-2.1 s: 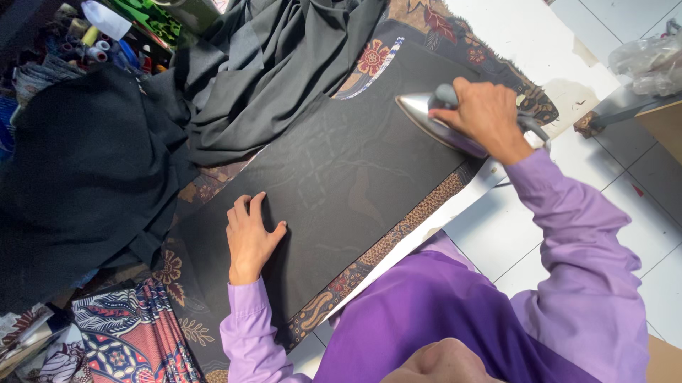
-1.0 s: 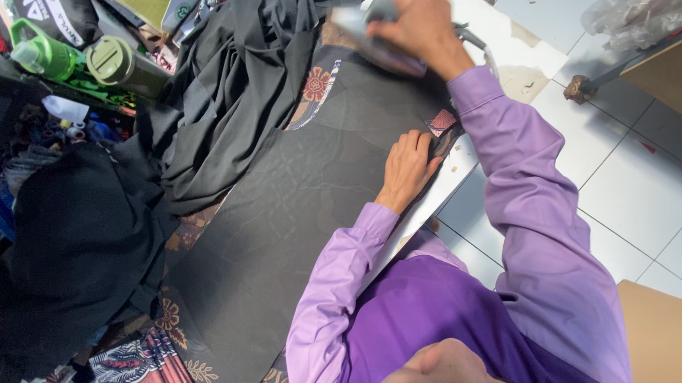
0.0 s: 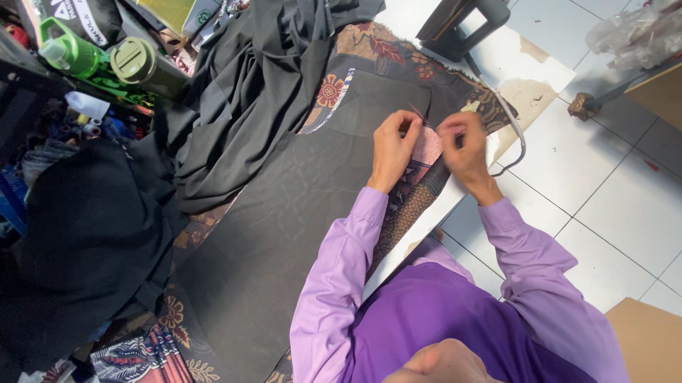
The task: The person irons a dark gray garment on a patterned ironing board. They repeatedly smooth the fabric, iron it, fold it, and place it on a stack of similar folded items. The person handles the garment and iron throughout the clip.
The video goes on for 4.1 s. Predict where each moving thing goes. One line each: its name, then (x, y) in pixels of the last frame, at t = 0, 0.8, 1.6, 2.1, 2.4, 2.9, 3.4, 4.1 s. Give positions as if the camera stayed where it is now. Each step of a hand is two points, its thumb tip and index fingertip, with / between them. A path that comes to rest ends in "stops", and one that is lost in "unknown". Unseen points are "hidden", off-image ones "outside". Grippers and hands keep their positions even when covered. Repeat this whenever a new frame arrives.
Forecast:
dark gray and batik garment panel: (298, 213) (244, 268) (218, 332) (189, 374) outside outside outside outside
left hand: (419, 119)/(417, 119) (206, 340)/(177, 352) (283, 342)/(239, 346) outside outside outside (233, 258)/(203, 240) (238, 274)/(205, 261)
right hand: (445, 127)/(451, 120) (328, 163)/(325, 141) (187, 335)/(178, 329) (203, 314)/(188, 324) outside outside (253, 261)/(230, 239) (319, 196)/(314, 169)

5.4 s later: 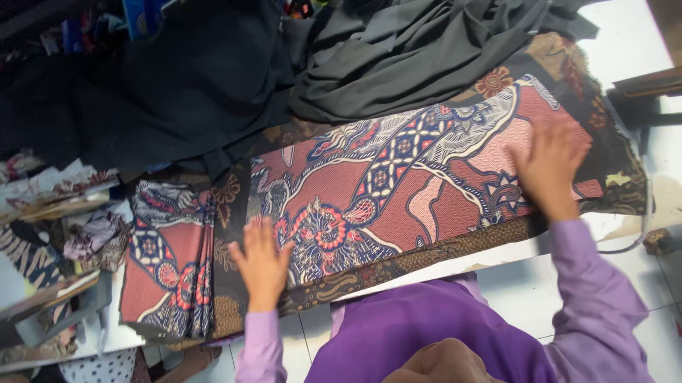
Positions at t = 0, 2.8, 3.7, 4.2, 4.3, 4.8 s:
dark gray and batik garment panel: hidden (410, 70) (414, 168) (407, 175) (410, 172) (407, 185)
left hand: (295, 242)/(270, 218) (201, 163)/(202, 133) (281, 268)/(283, 255) (291, 277)/(280, 269) (296, 260)/(285, 251) (295, 193)/(271, 176)
right hand: (500, 150)/(525, 120) (652, 25)/(667, 15) (568, 179)/(564, 161) (569, 182)/(559, 166) (558, 166)/(548, 148) (500, 112)/(487, 94)

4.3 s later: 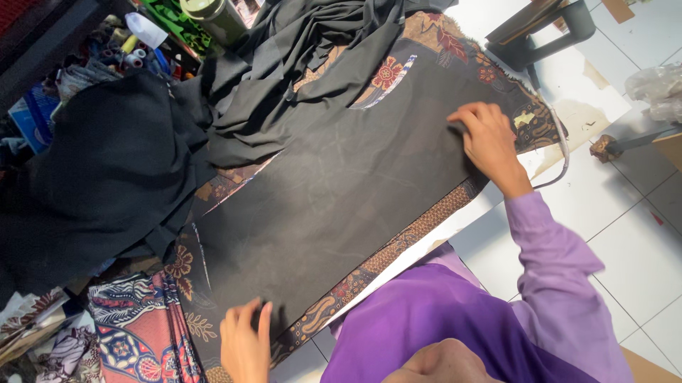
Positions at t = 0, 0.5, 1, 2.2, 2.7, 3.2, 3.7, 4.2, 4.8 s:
clothes iron with gray handle: (536, 34) (536, 34) (536, 34) (531, 24) (450, 75) (451, 76) (441, 103) (458, 138) (414, 125)
dark gray and batik garment panel: (343, 186) (343, 202) (336, 219) (342, 187) stops
left hand: (271, 310)/(258, 305) (247, 245)/(217, 237) (251, 228)/(235, 211) (262, 258)/(227, 237) (261, 260)/(226, 238) (260, 258)/(226, 237) (260, 256)/(225, 236) (261, 256)/(227, 237) (267, 246)/(242, 231)
right hand: (468, 133)/(453, 121) (402, 104)/(385, 92) (340, 156)/(323, 149) (546, 31)/(563, 12) (430, 68)/(455, 45) (429, 64)/(456, 50) (414, 97)/(441, 78) (437, 136)/(466, 123) (397, 124)/(417, 106)

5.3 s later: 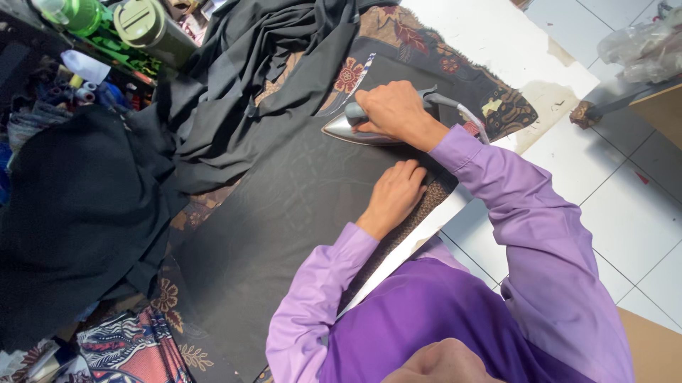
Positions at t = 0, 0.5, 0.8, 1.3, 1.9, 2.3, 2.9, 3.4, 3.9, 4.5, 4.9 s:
clothes iron with gray handle: (375, 122) (462, 11) (473, 5) (460, 18) stops
dark gray and batik garment panel: (298, 207) (298, 207) (318, 183) (316, 179) (288, 222) (266, 234) (242, 294) (224, 319) (204, 341) outside outside
left hand: (422, 190)/(421, 172) (468, 151)/(463, 133) (467, 131)/(462, 129) (466, 125)/(456, 127) (392, 94)/(388, 94) (213, 216)/(206, 222) (246, 349)/(208, 362) (292, 328)/(244, 327) outside/(234, 380) outside (150, 376)/outside
right hand: (355, 132)/(372, 108) outside outside (492, 43)/(525, 13) (404, 115)/(406, 93) (394, 122)/(400, 91) (295, 228)/(284, 201) (192, 323)/(177, 317) (215, 297)/(198, 311) outside (193, 357)/(145, 345)

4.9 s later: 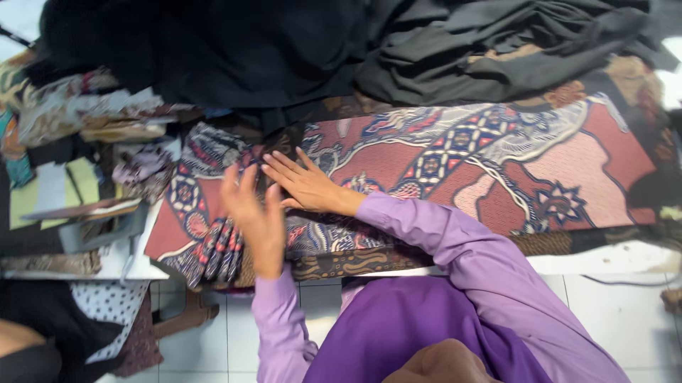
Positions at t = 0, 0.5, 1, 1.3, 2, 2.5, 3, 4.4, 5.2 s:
dark gray fabric panel: hidden hidden hidden hidden (476, 80) (512, 85) (509, 20) (442, 177) (471, 110)
left hand: (277, 191)/(253, 173) (324, 142)/(305, 118) (347, 199)/(329, 170) (379, 195)/(370, 162) (420, 140)/(424, 104) (466, 83)/(480, 65) (359, 39)/(367, 27) (381, 183)/(395, 177) (269, 145)/(269, 129)
right hand: (286, 208)/(267, 170) (581, 129)/(628, 109) (541, 185)/(580, 160) (495, 177)/(514, 145) (565, 72)/(579, 57) (554, 106)/(561, 72) (660, 39)/(655, 23) (655, 177)/outside outside

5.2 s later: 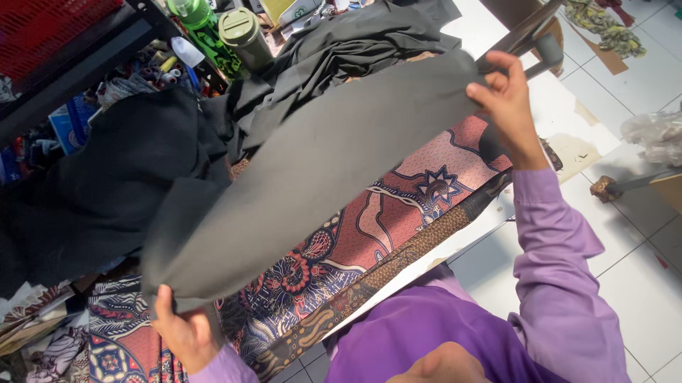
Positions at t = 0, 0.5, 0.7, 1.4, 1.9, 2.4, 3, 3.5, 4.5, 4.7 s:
dark gray fabric panel: (320, 165) (345, 199) (346, 205) (347, 211) (354, 210) (356, 221) (346, 216) (344, 219) (350, 202) (353, 201)
left hand: (162, 288)/(158, 271) (232, 323)/(217, 312) (238, 326)/(222, 323) (245, 309)/(219, 306) (279, 243)/(261, 225) (265, 233)/(253, 214) (247, 242)/(230, 225) (246, 327)/(210, 322) (313, 284)/(289, 253) (316, 287)/(293, 256)
right hand: (471, 89)/(489, 56) (475, 151)/(494, 124) (476, 157)/(497, 131) (485, 132)/(504, 109) (425, 121)/(424, 102) (339, 170)/(327, 155) (328, 180)/(314, 166) (327, 180)/(312, 167) (418, 162)/(417, 138) (444, 148)/(447, 124)

